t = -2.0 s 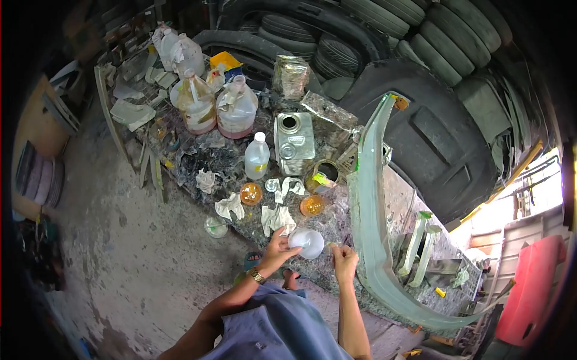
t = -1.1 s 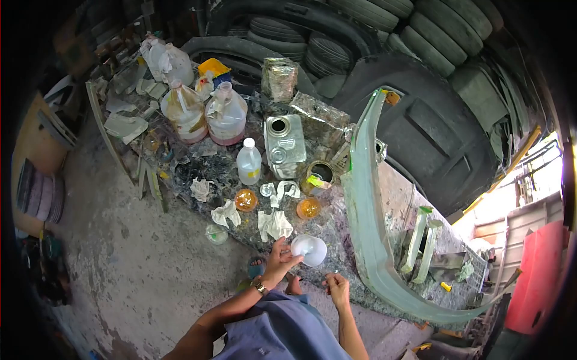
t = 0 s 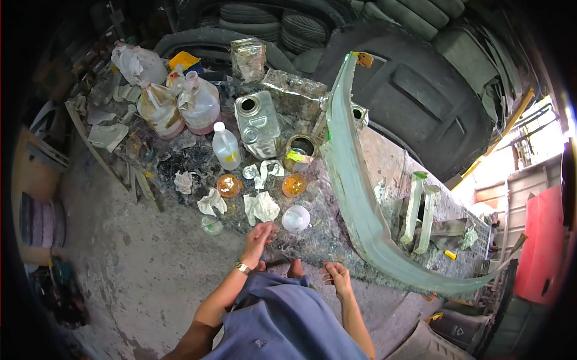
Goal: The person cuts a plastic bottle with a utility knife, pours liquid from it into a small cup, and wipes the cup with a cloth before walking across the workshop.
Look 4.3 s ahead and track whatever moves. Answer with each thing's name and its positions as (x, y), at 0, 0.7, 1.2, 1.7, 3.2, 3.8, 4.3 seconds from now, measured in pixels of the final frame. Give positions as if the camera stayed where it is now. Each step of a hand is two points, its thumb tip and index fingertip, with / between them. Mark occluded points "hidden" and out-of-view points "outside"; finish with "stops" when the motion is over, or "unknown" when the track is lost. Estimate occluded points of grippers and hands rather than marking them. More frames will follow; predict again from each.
left hand: (271, 229)/(270, 224) (233, 253)/(233, 255) (225, 267)/(224, 274) (227, 272)/(226, 277) (276, 349)/(277, 350) (286, 349)/(286, 349) (345, 357)/(345, 357)
right hand: (329, 266)/(325, 266) (327, 315)/(325, 314) (327, 299)/(324, 303) (330, 310)/(330, 307) (366, 334)/(358, 326) (436, 298)/(435, 292) (473, 246)/(476, 240)

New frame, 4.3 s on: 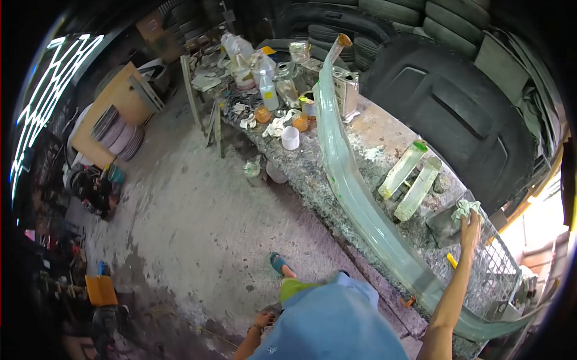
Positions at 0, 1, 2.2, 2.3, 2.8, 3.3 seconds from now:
crumpled whitish cloth rag: (465, 210) (354, 254) (292, 269) (290, 268) (283, 252) (278, 234)
left hand: (272, 313)/(273, 315) (302, 268)/(314, 261) (296, 267)/(298, 262) (291, 266)/(295, 260) (285, 255)/(282, 248) (282, 241)/(280, 232)
right hand: (468, 216)/(473, 210) (369, 272)/(364, 261) (298, 268)/(291, 260) (295, 270)/(289, 264) (286, 251)/(278, 257) (288, 239)/(284, 239)

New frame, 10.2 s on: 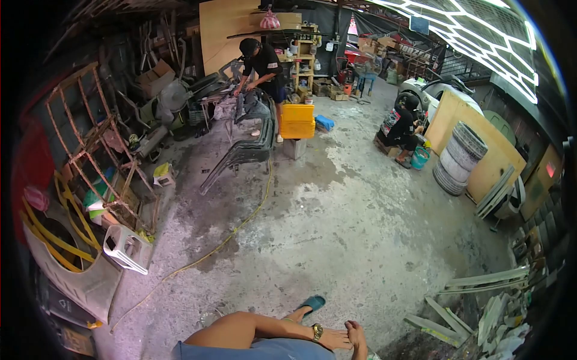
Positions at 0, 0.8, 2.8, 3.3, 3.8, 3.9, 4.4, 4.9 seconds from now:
left hand: (340, 348)/(352, 349) (247, 324)/(245, 323) unknown
right hand: (347, 323)/(347, 323) (351, 350)/(348, 350) unknown

